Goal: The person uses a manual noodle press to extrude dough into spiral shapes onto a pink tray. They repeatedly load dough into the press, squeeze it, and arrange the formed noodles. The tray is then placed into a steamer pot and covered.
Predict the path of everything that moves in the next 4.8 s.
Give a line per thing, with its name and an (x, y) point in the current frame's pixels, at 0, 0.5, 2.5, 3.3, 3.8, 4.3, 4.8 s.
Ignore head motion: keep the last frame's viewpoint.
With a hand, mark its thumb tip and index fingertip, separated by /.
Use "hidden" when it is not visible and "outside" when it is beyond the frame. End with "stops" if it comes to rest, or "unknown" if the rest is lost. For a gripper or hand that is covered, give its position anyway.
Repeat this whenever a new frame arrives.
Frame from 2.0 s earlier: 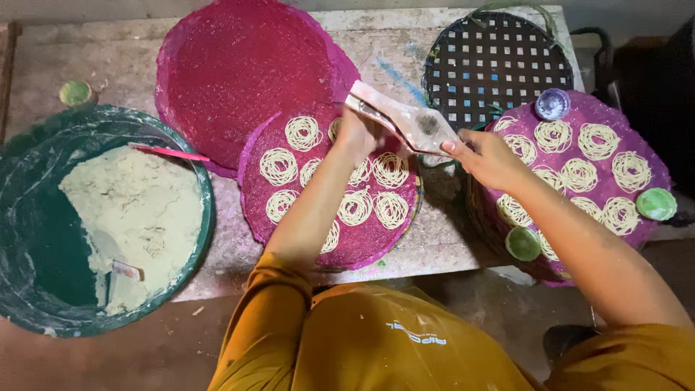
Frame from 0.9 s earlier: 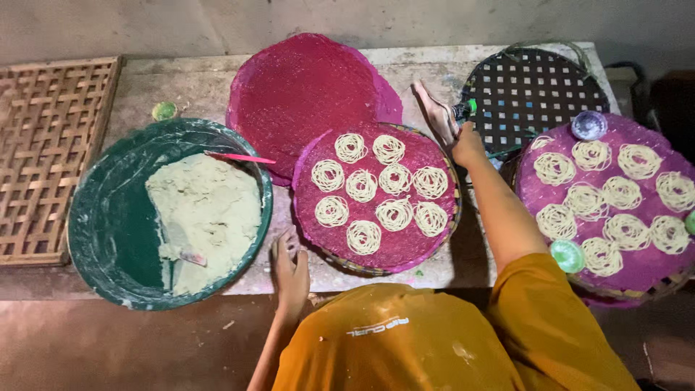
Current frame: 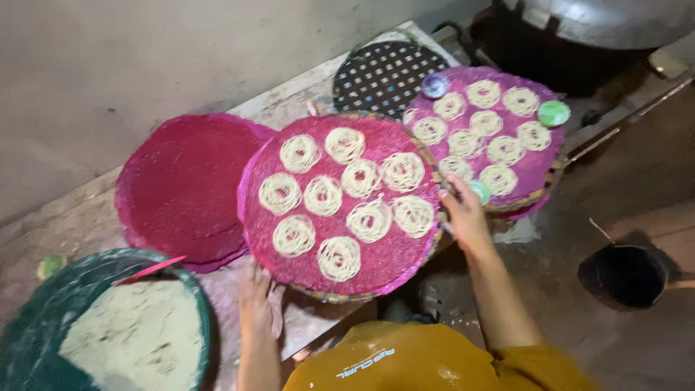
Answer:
pink-lined woven tray of noodle spirals: (342, 204) (484, 125) (480, 116) stops
large metal pot lid: (608, 16) (608, 16) hidden outside outside (694, 14) hidden
left hand: (266, 274)/(258, 254) (390, 176)/(383, 159) (474, 172)/(461, 164) (493, 155)/(460, 150) (494, 159)/(474, 149) (409, 263)/(394, 261) (354, 198)/(362, 201)
right hand: (443, 191)/(443, 170) (578, 130)/(582, 113) unknown

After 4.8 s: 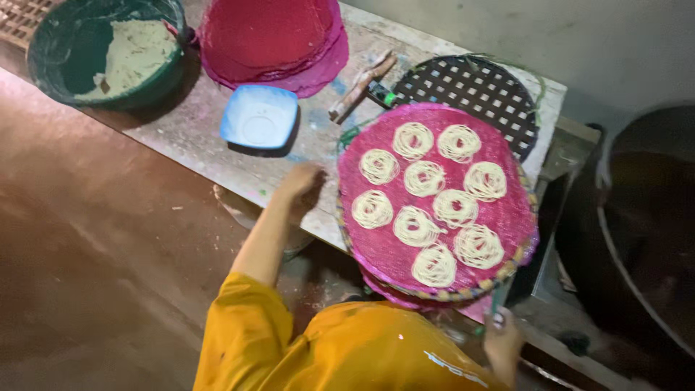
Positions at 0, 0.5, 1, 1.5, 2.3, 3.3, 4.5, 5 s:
pink-lined woven tray of noodle spirals: (434, 201) (434, 201) (434, 201) (434, 201) (434, 201) (434, 201) (461, 163) outside
stack of noodle trays with green straps: (434, 301) (434, 301) (434, 301) (434, 301) (434, 301) (434, 301) (383, 322) (632, 330)
left hand: (327, 162)/(330, 172) (377, 118)/(372, 124) (397, 95)/(403, 57) (337, 153)/(339, 156) (358, 137)/(349, 118) (405, 68)/(405, 80) outside outside
right hand: (485, 307)/(495, 303) (524, 352)/(513, 345) (630, 383)/(613, 356) (659, 389)/(645, 370) unknown

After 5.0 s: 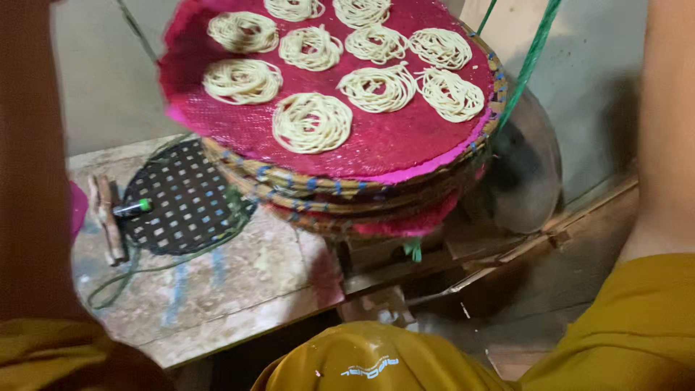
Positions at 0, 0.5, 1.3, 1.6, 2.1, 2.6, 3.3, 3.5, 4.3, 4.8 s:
pink-lined woven tray of noodle spirals: (331, 81) (388, 96) (378, 141) (370, 135) (370, 135) (370, 135) hidden hidden hidden hidden
stack of noodle trays with green straps: (353, 212) (409, 176) (390, 203) (397, 199) (397, 199) (397, 199) hidden hidden hidden hidden
large metal pot lid: (527, 163) (527, 163) (527, 163) (527, 163) (500, 151) (479, 114) (403, 127) (397, 133) (380, 141) (401, 122)
left hand: outside outside (340, 99)/(360, 81) (298, 165)/(323, 129) (205, 277)/(203, 259) (214, 258)/(209, 231) (348, 215)/(349, 184) (347, 217)/(347, 187) (340, 217)/(324, 182) (278, 307)/(267, 311)

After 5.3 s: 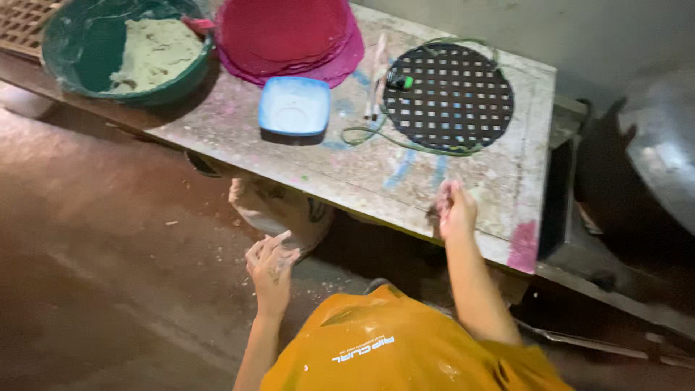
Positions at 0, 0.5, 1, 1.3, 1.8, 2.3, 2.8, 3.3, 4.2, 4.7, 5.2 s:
manual noodle press: (379, 76) (379, 76) (379, 76) (379, 76) (379, 76) (379, 76) (391, 70) (401, 95) (112, 58) (33, 61) (86, 33)
black woven lattice tray: (448, 98) (446, 94) (500, 97) (508, 122) (365, 133) (329, 139) (324, 126) (323, 128) (321, 96) stops
square blue plastic bowl: (294, 106) (294, 106) (294, 106) (318, 128) (353, 155) hidden hidden hidden hidden hidden hidden
round pink mesh liner: (282, 27) (282, 27) (282, 27) (282, 27) (288, 31) outside (315, 100) (308, 93) stops
left hand: (292, 255)/(289, 239) (237, 212)/(246, 211) (268, 145)/(252, 129) (284, 146)/(286, 121) (295, 88)/(296, 79) outside (322, 171)/(326, 168) (257, 138)/(243, 121) (179, 108)/(192, 88) (86, 93)/(110, 98) (159, 111)/(166, 117)
right hand: (455, 179)/(448, 182) (481, 128)/(477, 127) (530, 158)/(555, 163) (550, 202)/(574, 203) (418, 194)/(418, 192) (399, 192)/(396, 188) (383, 107)/(378, 106) (413, 109)/(408, 114) (175, 81)/(172, 53) (123, 72)/(145, 89) outside

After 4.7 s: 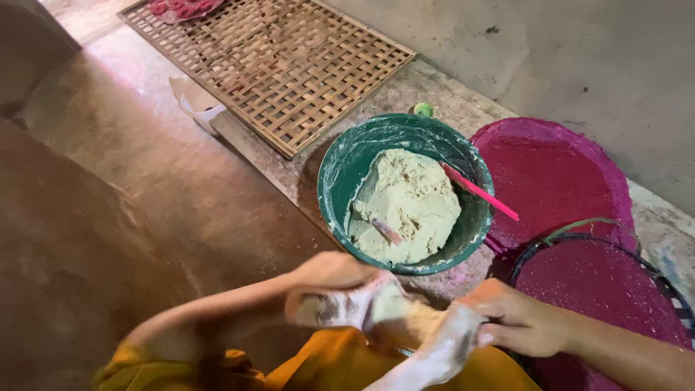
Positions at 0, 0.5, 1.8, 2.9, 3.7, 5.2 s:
manual noodle press: (402, 320) (396, 210) (323, 173) (322, 172) (381, 203) (404, 196)
small dough spatula: (380, 227) hidden (381, 217) (389, 216) (447, 216) (434, 208)
left hand: (384, 297)/(394, 293) (386, 257)/(388, 262) (341, 183)/(323, 169) (351, 186)/(329, 167) (397, 224)/(395, 197) (392, 196)/(384, 160)
right hand: (477, 341)/(469, 336) (470, 179)/(463, 159) (381, 221)/(394, 217) (409, 226)/(393, 218) (476, 223)/(461, 216) (451, 214)/(460, 217)

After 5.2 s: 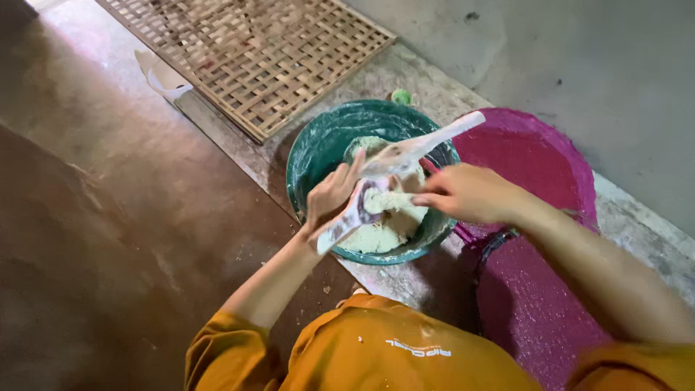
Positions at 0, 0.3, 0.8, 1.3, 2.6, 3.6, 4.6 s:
manual noodle press: (371, 190) (353, 211) (346, 207) (308, 162) (572, 383) (557, 347) (548, 322)
small dough spatula: (404, 201) (373, 219) (361, 219) (359, 213) (362, 227) stops
left hand: (364, 186)/(357, 150) (361, 230)/(371, 204) (366, 225)/(361, 189) (317, 178)/(307, 145) (567, 383)/(573, 367) (498, 258)/(513, 261) (493, 243)/(520, 261)
right hand: (421, 206)/(430, 209) (405, 234)/(401, 227) (391, 227)/(388, 220) (380, 225)/(370, 202) outside outside (598, 372)/outside

